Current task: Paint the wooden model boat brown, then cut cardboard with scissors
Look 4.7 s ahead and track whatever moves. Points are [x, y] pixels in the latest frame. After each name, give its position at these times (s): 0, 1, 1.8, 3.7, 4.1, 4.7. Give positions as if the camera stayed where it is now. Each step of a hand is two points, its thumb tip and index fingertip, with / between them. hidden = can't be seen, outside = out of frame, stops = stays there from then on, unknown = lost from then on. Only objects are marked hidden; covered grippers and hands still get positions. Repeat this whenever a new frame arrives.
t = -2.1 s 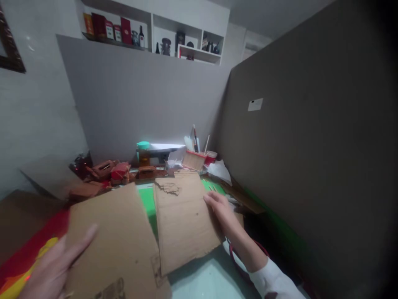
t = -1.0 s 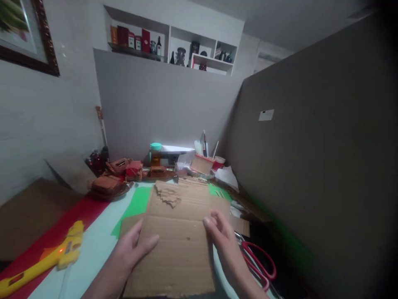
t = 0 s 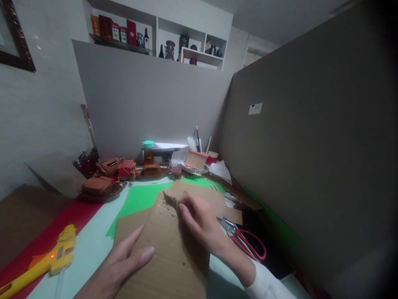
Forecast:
wide cardboard sheet with torn edge: [173, 251] [176, 254] [173, 242] [161, 221] [155, 221] [156, 216]
red-handled scissors: [243, 238] [243, 238] [243, 238] [243, 238] [237, 238] [257, 261]
left hand: [153, 236]/[151, 224] [157, 238]/[160, 219] [158, 231]/[153, 216] unknown
right hand: [182, 206]/[181, 214] [196, 199]/[196, 208] [178, 198]/[182, 185] [196, 227]/[182, 230] [247, 249]/[237, 241] [251, 267]/[243, 239]

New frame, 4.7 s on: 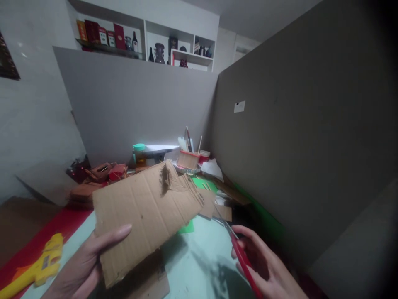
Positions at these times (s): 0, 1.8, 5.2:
wide cardboard sheet with torn edge: [143, 218] [138, 226] hidden
red-handled scissors: [239, 253] [203, 254] [205, 268]
left hand: [139, 225]/[128, 214] [141, 245]/[124, 218] unknown
right hand: [234, 259]/[229, 234] [190, 251]/[203, 264] [184, 286]/[205, 278]

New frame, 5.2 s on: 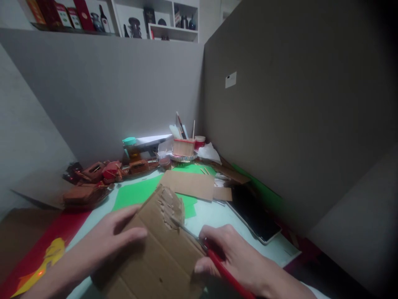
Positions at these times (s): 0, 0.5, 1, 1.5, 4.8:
wide cardboard sheet with torn edge: hidden [170, 262] [175, 267] [184, 275] hidden
red-handled scissors: [208, 252] [206, 251] [205, 248] [208, 251] [217, 180]
right hand: [189, 270]/[210, 259] [191, 258]/[210, 261] [187, 254]/[199, 260] [187, 259]/[213, 262] unknown

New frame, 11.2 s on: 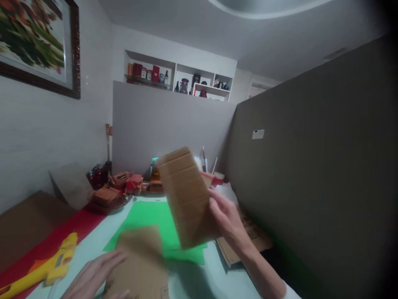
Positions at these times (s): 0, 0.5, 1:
smooth cardboard sheet with small printed marks: [130, 260] [126, 245] [126, 245]
narrow creased cardboard rectangle: [187, 198] [173, 238] [171, 239]
right hand: [206, 197]/[197, 192] [185, 233]/[177, 221] [182, 264]/[183, 232]

